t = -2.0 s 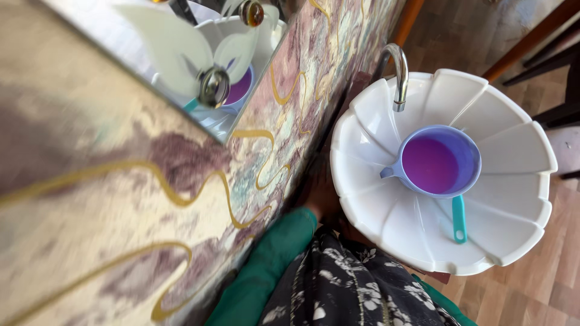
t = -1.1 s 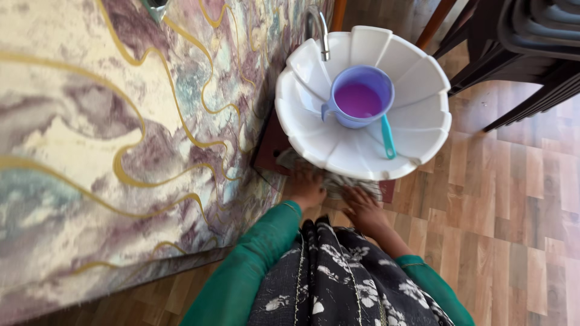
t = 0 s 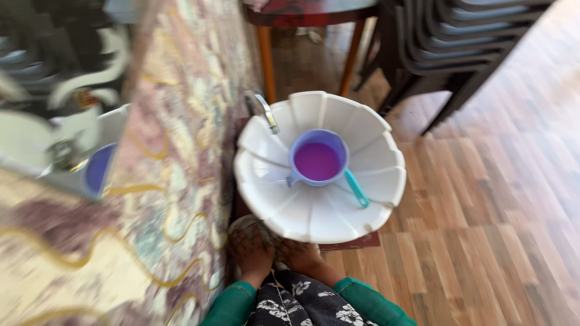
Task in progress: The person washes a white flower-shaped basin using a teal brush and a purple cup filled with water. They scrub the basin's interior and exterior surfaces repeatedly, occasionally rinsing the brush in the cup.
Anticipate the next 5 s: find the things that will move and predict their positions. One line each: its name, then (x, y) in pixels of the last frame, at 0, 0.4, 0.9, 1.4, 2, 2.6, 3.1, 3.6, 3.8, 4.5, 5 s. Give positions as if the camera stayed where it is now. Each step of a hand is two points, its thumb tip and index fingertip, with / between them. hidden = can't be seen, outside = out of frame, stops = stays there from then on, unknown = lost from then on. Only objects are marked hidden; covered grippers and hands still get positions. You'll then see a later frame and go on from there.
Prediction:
grey striped cleaning cloth: (258, 237) (299, 217) (345, 178) (353, 177) (360, 149) (367, 123) hidden hidden hidden (335, 85) hidden
left hand: (272, 246)/(254, 226) (304, 216)/(291, 205) (355, 186)/(343, 167) (362, 186)/(352, 173) (369, 161)/(367, 160) (355, 138)/(349, 139) (368, 123)/(357, 122) (356, 122)/(342, 125) (357, 120)/(343, 125) (352, 92)/(343, 99) (322, 81)/(313, 86)
right hand: (277, 257)/(271, 239) (312, 232)/(307, 214) (368, 199)/(362, 183) (368, 193)/(362, 180) (375, 171)/(367, 162) (370, 136)/(361, 128) (367, 126)/(358, 123) (362, 113)/(349, 114) (357, 119)/(346, 117) (353, 87)/(338, 89) (316, 93)/(306, 100)

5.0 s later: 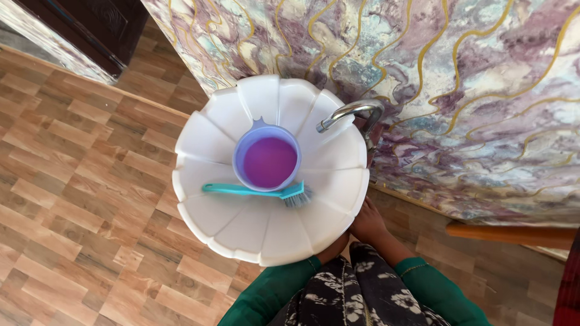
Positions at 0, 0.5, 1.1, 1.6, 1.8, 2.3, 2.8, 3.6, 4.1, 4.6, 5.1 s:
grey striped cleaning cloth: hidden hidden (329, 218) (335, 205) (337, 199) (342, 187) (318, 215) (330, 205) (337, 199) (358, 164) (342, 207)
left hand: (349, 226)/(349, 214) (353, 195)/(341, 181) (340, 226)/(322, 215) (359, 177)/(352, 166) (364, 174)/(357, 162) (348, 192)/(333, 183) (337, 219)/(318, 221) (312, 219)/(293, 211) (338, 197)/(319, 193) (359, 180)/(346, 166) (330, 211)/(308, 205)
right hand: (348, 224)/(344, 208) (357, 192)/(349, 177) (347, 221)/(326, 220) (354, 177)/(341, 167) (353, 174)/(343, 163) (346, 187)/(333, 173) (340, 216)/(319, 204) (317, 217)/(308, 209) (347, 190)/(334, 182) (373, 168)/(358, 153) (336, 186)/(329, 176)

